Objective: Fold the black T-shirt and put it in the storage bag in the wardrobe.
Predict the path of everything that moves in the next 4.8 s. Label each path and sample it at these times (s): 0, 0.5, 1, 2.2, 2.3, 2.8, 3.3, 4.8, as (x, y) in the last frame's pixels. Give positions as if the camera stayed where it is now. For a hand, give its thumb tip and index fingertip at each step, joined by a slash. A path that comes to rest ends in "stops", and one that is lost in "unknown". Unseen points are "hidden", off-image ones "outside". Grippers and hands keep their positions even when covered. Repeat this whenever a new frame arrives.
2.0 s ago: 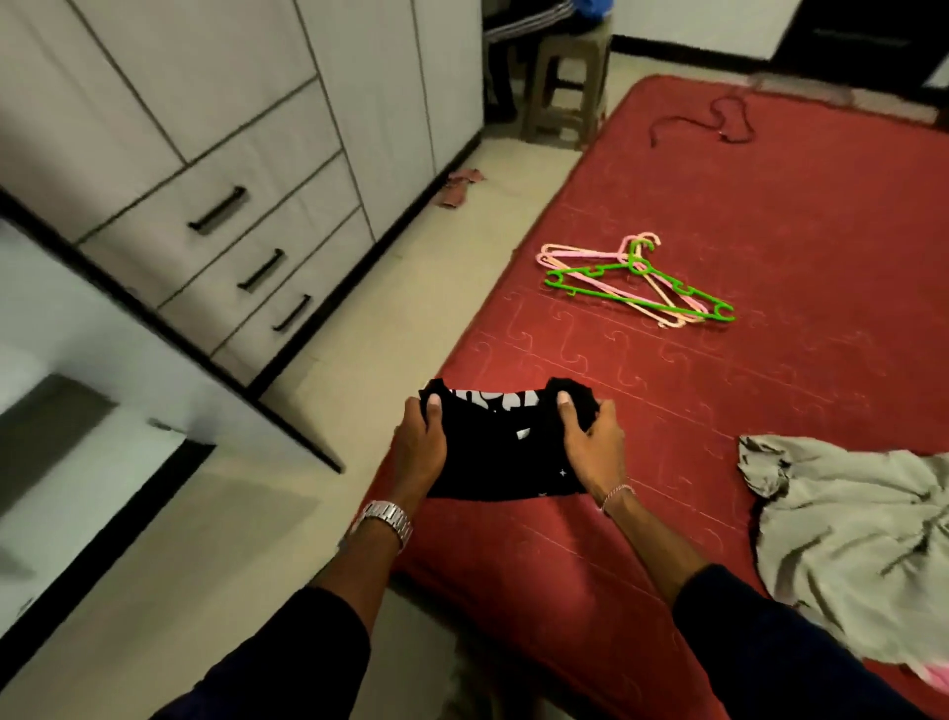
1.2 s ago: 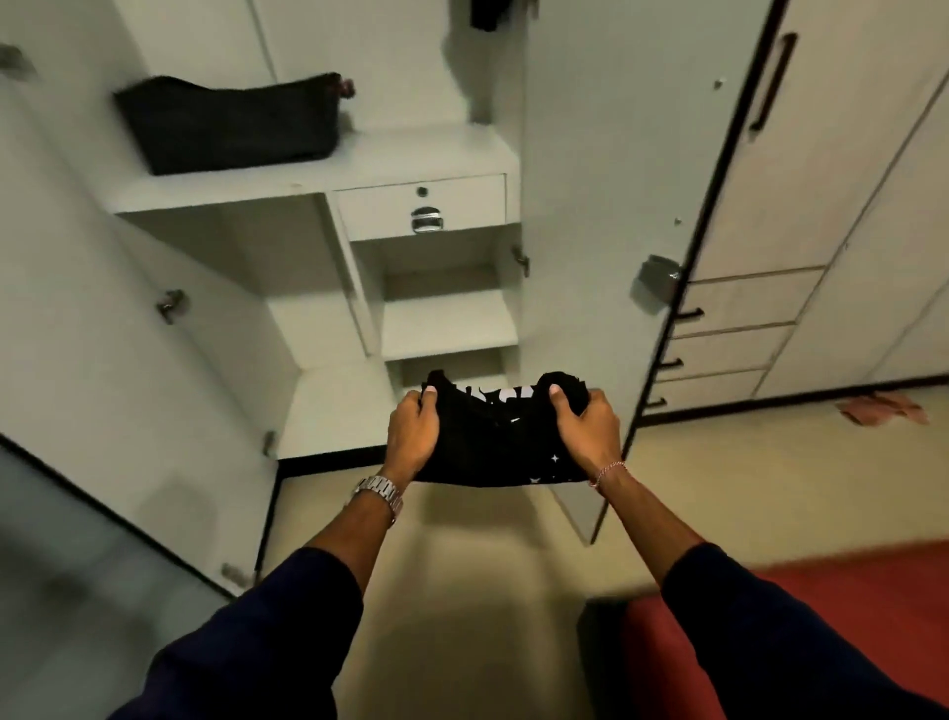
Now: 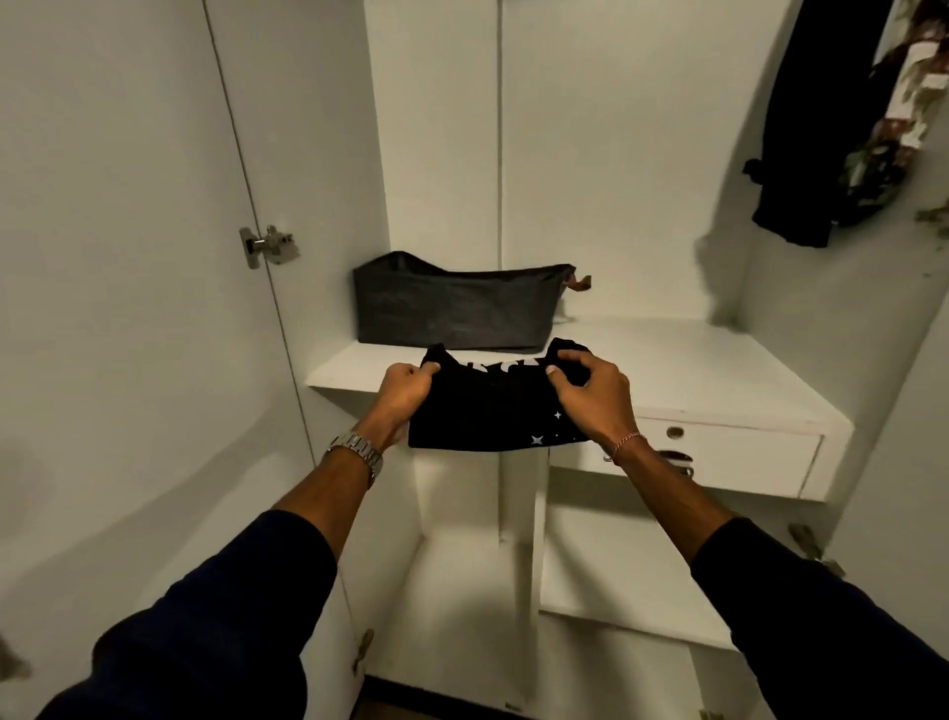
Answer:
black T-shirt with white print: (492, 404) (459, 272) (440, 250) (434, 291) (434, 291) (432, 304) stops
left hand: (437, 364)/(435, 383) (411, 248)/(403, 258) (407, 213)/(401, 223) (396, 295)/(411, 276) (397, 296)/(414, 280) (395, 305)/(400, 309) (404, 295)/(401, 291) (410, 303)/(400, 300)
right hand: (551, 369)/(557, 356) (500, 246)/(510, 241) (469, 227)/(479, 221) (460, 282)/(461, 279) (458, 281)/(459, 278) (462, 311)/(457, 313) (454, 313)/(462, 296) (440, 319)/(441, 302)

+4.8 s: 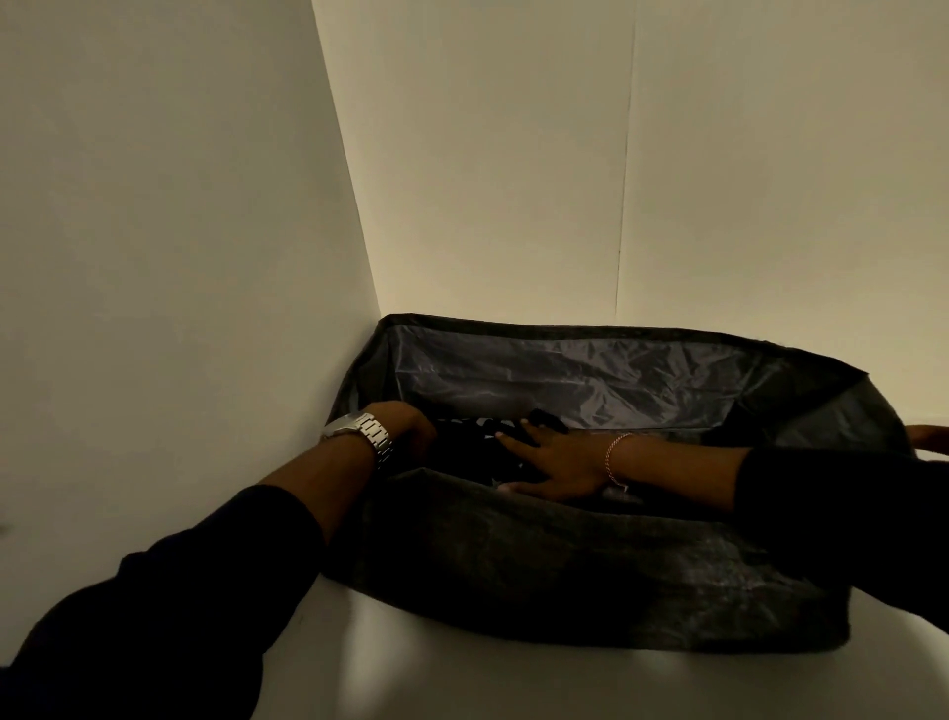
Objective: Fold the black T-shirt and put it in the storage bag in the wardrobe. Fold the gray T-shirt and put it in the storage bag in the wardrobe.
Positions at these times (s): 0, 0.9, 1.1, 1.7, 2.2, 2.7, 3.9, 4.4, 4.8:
left hand: (432, 432)/(410, 417) (603, 452)/(587, 378) (750, 529)/(705, 392) unknown
right hand: (507, 486)/(498, 428) (646, 446)/(648, 392) (818, 552)/(822, 421) unknown

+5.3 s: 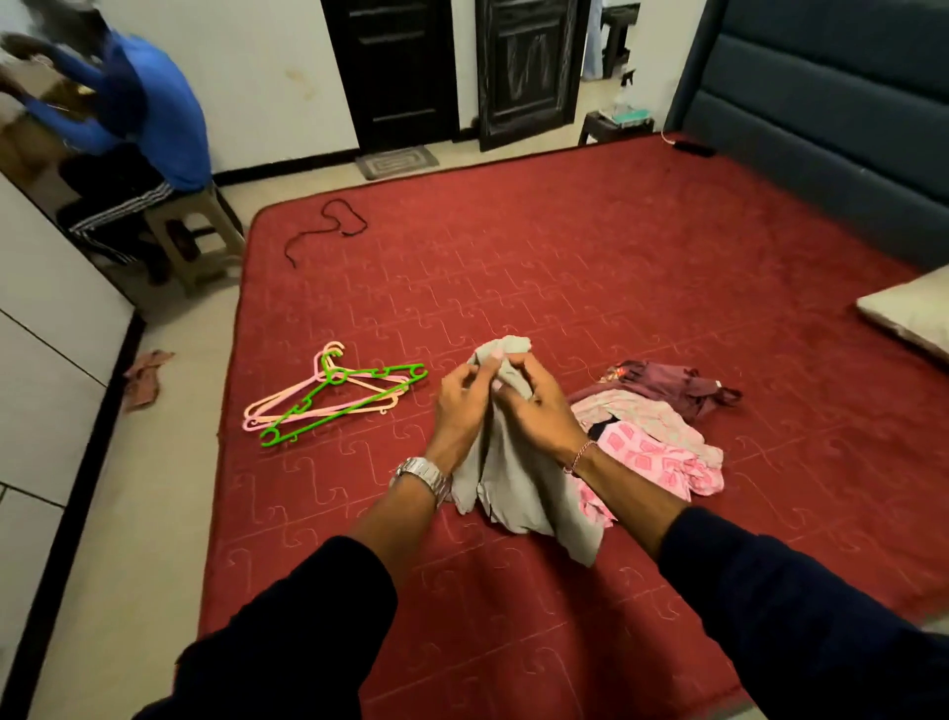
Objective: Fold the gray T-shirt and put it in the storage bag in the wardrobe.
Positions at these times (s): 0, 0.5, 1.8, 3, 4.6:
gray buttoned T-shirt: (515, 468) (370, 489) (339, 608) (222, 548) (138, 517)
left hand: (500, 353)/(504, 378) (307, 300)/(388, 348) (170, 511)/(203, 454) (121, 435)/(65, 469) outside
right hand: (494, 386)/(489, 369) (369, 412)/(363, 358) outside/(178, 291) (148, 214)/outside (40, 207)/(49, 195)

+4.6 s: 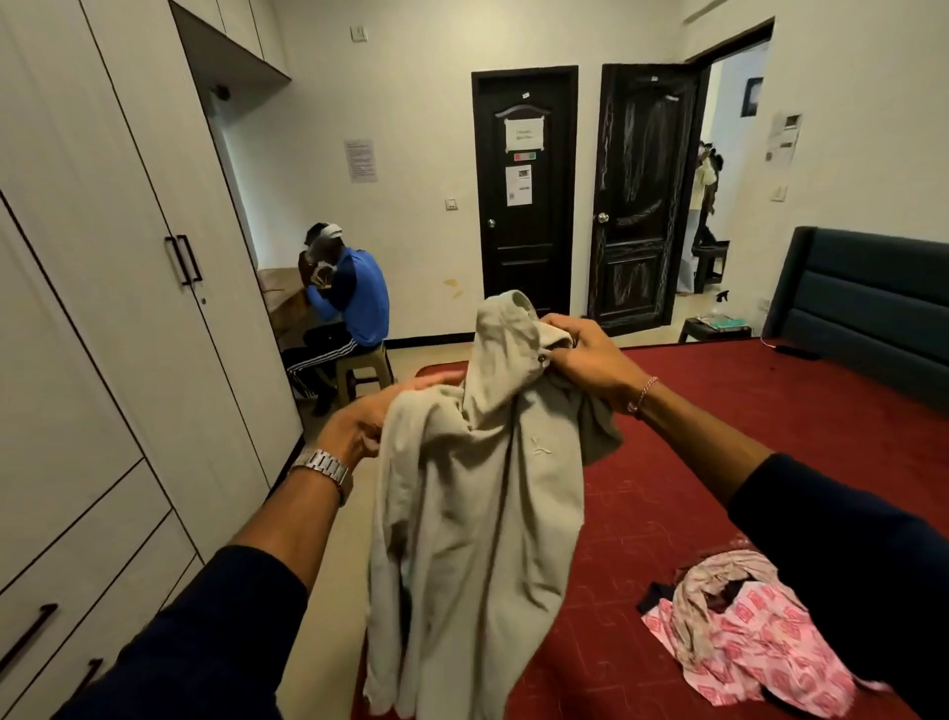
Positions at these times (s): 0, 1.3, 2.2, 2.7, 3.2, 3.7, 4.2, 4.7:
gray buttoned T-shirt: (477, 512) (507, 594) outside (549, 688) (519, 703) (518, 714) outside outside
left hand: (437, 416)/(456, 389) (406, 369)/(370, 380) (459, 496)/(344, 499) (483, 523)/(417, 535) (473, 589)/(451, 586) (496, 641)/(499, 637) stops
right hand: (533, 352)/(527, 349) (629, 490)/(598, 412) (744, 464)/(753, 463) (563, 511)/(622, 514) (534, 583)/(548, 573) (501, 647)/(513, 643) (506, 642)/(509, 646) (504, 656)/(507, 659)

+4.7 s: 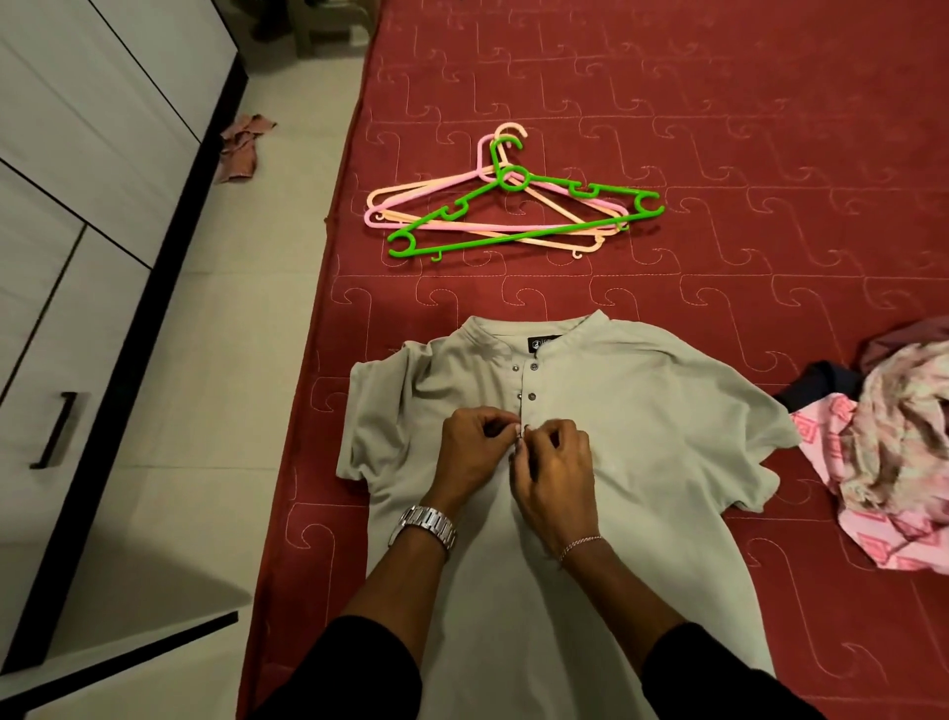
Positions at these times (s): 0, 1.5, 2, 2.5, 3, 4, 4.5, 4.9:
gray buttoned T-shirt: (537, 546) (532, 535) (527, 533) (522, 527) (528, 515) (535, 511) stops
left hand: (513, 427)/(517, 421) (507, 388)/(504, 383) (507, 392)/(506, 386) (507, 390)/(508, 389) (517, 360)/(519, 335) (525, 354)/(522, 339) (513, 356)/(522, 345) (513, 355)/(519, 345)
right hand: (527, 446)/(531, 450) (532, 396)/(532, 402) (520, 406)/(522, 405) (513, 401)/(519, 408) (536, 359)/(539, 351) (537, 359)/(540, 358) (526, 364)/(527, 352) (525, 361)/(529, 354)

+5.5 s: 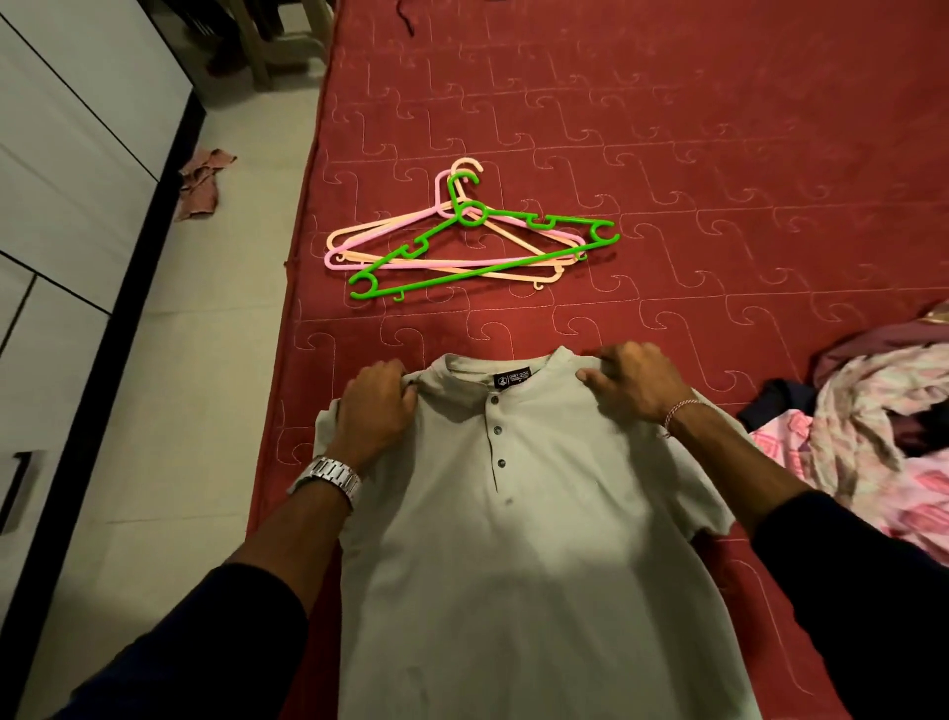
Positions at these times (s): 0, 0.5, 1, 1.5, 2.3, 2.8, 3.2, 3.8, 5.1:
gray buttoned T-shirt: (522, 564) (514, 615) (463, 719) hidden hidden hidden hidden (556, 523) (571, 516)
left hand: (411, 382)/(401, 387) (507, 407)/(514, 416) (513, 369)/(570, 405) unknown
right hand: (583, 368)/(590, 365) (532, 469)/(498, 453) (515, 432)/(505, 330) unknown

